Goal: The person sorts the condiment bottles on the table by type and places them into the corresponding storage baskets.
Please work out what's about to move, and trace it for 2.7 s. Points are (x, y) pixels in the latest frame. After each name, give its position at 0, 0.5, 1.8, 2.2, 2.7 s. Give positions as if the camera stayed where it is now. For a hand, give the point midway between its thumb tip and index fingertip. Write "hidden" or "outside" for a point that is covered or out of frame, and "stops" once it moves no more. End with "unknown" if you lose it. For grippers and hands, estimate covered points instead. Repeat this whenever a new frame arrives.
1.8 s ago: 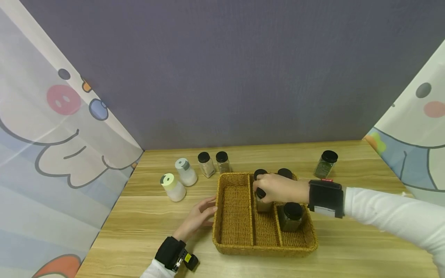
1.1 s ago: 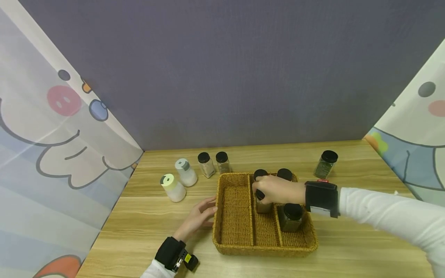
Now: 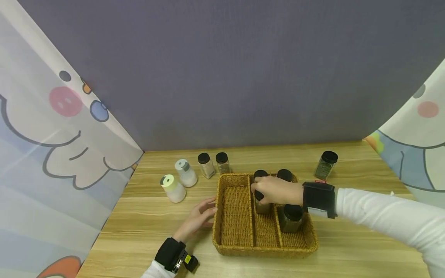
right hand: (257, 203) (256, 200) (272, 167) (282, 160) (295, 153)

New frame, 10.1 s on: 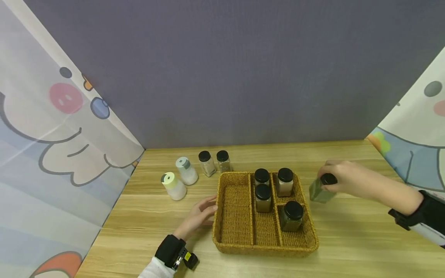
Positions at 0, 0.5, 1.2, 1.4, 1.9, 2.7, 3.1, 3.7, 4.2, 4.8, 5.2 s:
black-lidded jar of green herbs: (323, 188) (323, 195) (323, 208) (323, 211) (320, 218) (310, 229) (303, 232) (298, 234) stops
right hand: (325, 187) (325, 195) (325, 208) (325, 213) (320, 222) (309, 232) (303, 235) (298, 239) (296, 241) (293, 243) (292, 243)

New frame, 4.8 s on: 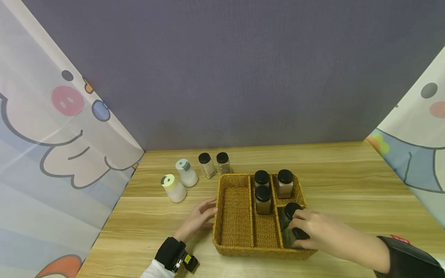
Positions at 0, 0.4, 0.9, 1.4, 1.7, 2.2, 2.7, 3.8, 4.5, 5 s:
right hand: (293, 244) (292, 245) (291, 246) (291, 247) (290, 247) (289, 247) (290, 243) (308, 206) (315, 199) (313, 200)

